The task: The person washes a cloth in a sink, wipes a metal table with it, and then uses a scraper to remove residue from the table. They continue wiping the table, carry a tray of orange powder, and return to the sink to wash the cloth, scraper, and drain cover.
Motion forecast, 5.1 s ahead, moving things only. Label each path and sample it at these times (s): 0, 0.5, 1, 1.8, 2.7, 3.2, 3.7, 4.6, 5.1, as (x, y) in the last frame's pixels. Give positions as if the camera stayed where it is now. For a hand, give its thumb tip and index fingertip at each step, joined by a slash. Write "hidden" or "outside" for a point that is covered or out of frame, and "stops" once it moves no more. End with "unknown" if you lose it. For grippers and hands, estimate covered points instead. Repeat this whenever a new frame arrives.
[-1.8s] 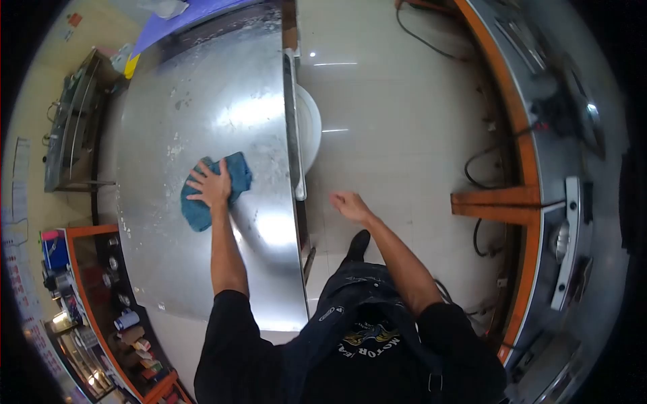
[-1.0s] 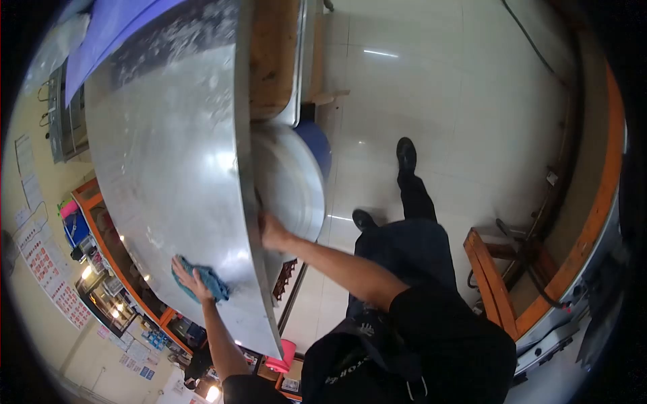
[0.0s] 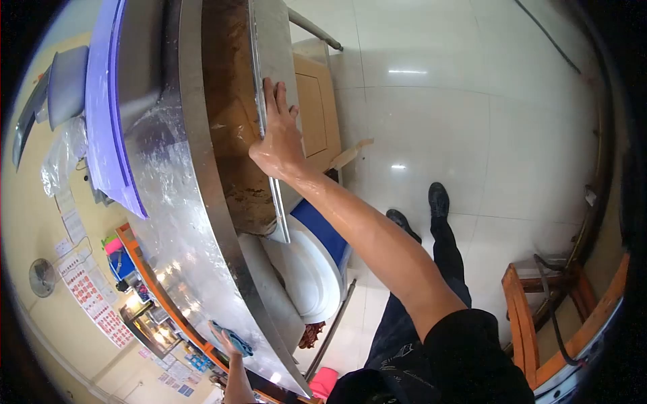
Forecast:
metal tray of orange powder: (248, 116) (254, 135) (489, 240) hidden hidden (88, 30) (80, 127) (108, 171) hidden
left hand: (222, 331)/(210, 322) (222, 329)/(208, 322) (225, 333)/(214, 333) (345, 152)/(347, 178) outside outside (170, 3)/(184, 1) (110, 44)/(115, 38) (109, 64)/(115, 58)
right hand: (256, 138)/(269, 82) (285, 127)/(285, 115) (543, 215)/(543, 191) unknown

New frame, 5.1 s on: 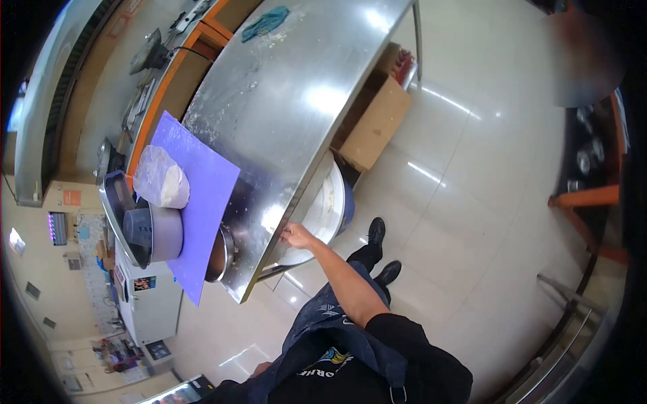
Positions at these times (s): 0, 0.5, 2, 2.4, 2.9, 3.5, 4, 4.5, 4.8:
teal cloth: (265, 23) (265, 23) (340, 30) (340, 48) (353, 0) outside outside stops
left hand: (276, 361)/(276, 358) (302, 288)/(305, 287) (274, 115)/(255, 131) (312, 35)/(298, 33) outside outside outside stops
right hand: (280, 233)/(277, 233) (331, 193)/(334, 191) (330, 27)/(323, 21) (331, 47)/(322, 44) outside outside outside stops

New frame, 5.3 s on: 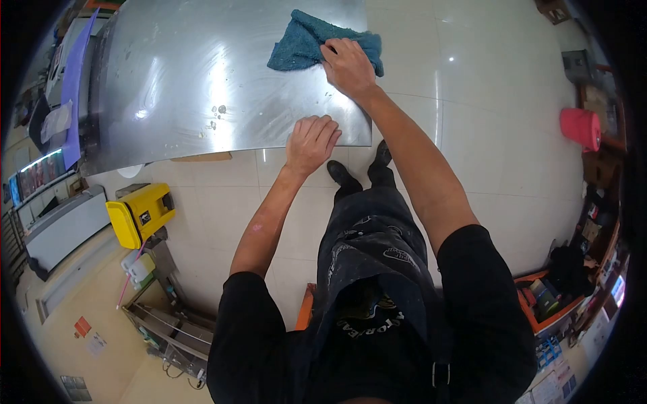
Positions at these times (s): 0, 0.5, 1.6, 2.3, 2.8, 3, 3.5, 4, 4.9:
teal cloth: (321, 45) (320, 44) (341, 131) (282, 61) (243, 85) (237, 116) (221, 95) (236, 115) (236, 99)
left hand: (338, 133)/(335, 126) (338, 135)/(332, 129) (294, 207)/(292, 203) (206, 126)/(191, 119) (211, 128)/(205, 120) (203, 136)/(194, 129) (203, 137)/(198, 133) (206, 135)/(200, 133) (213, 126)/(200, 128)
right hand: (327, 62)/(324, 49) (327, 60)/(324, 48) (369, 171)/(349, 157) (278, 39)/(291, 27) (232, 97)/(220, 82) (234, 132)/(216, 120) (223, 112)/(205, 106) (236, 126)/(217, 123) (237, 108)/(212, 102)

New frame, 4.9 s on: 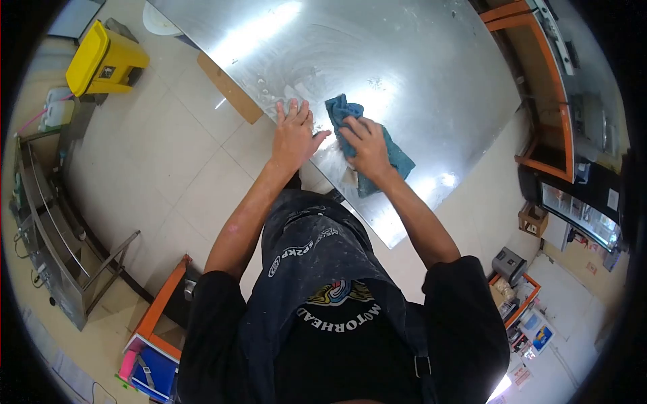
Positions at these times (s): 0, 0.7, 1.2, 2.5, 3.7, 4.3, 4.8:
teal cloth: (366, 143) (393, 149) (287, 77) outside outside outside outside
left hand: (324, 130)/(309, 113) (341, 123)/(331, 113) (221, 167)/(222, 165) outside outside (152, 4)/(144, 3) outside
right hand: (353, 142)/(350, 120) (380, 141)/(388, 126) (272, 91)/(260, 65) outside outside outside outside

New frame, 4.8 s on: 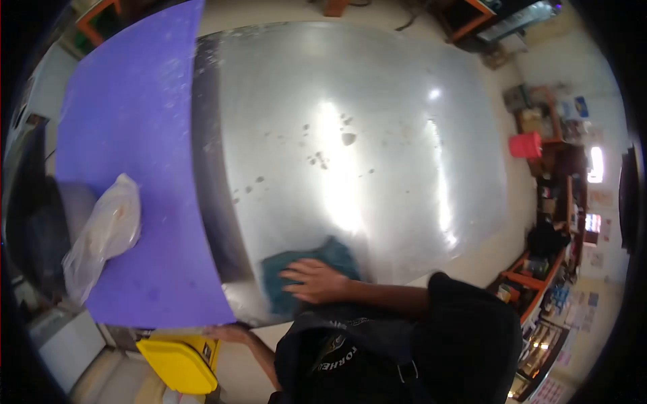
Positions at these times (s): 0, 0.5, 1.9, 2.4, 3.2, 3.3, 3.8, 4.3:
teal cloth: (308, 275) (357, 201) (489, 140) (297, 255) (284, 56) (244, 78) (219, 289) hidden
left hand: (207, 323)/(200, 331) (197, 324)/(191, 327) (315, 304)/(307, 292) (301, 311)/(282, 311) (233, 321)/(229, 316) (235, 316)/(232, 314) (280, 339)/(270, 335) (394, 364)/(400, 356)
right hand: (300, 287)/(293, 279) (354, 191)/(356, 178) (481, 123)/(485, 120) (299, 276)/(280, 265) (266, 69)/(265, 49) (209, 109)/(203, 93) (208, 312)/(191, 298) (352, 358)/(333, 351)

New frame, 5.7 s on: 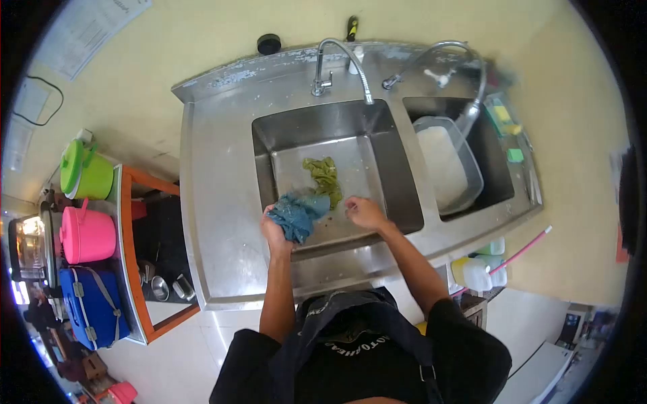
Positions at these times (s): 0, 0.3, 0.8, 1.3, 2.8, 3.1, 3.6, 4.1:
teal cloth: (298, 215) (301, 251) (323, 207) (297, 188) (244, 113) (244, 113) (240, 114) (222, 214)
olive green cloth: (323, 178) (322, 172) (330, 187) (301, 156) (236, 96) stops
scraper with black and yellow handle: (352, 29) (352, 29) (352, 29) (352, 29) (350, 26) (372, 10) (351, 199) (270, 180)
left hand: (275, 211)/(279, 210) (274, 224)/(286, 231) (335, 204)/(317, 183) (295, 155)/(295, 156) (380, 178)/(372, 187) (338, 204)/(335, 208) (250, 119)/(226, 119) (216, 211)/(212, 203)
right hand: (345, 214)/(344, 206) (318, 191)/(317, 171) (336, 191)/(334, 184) (338, 97)/(341, 88) (346, 30)/(357, 25) (374, 6)/(383, 4) (376, 208)/(372, 206) (268, 195)/(271, 188)

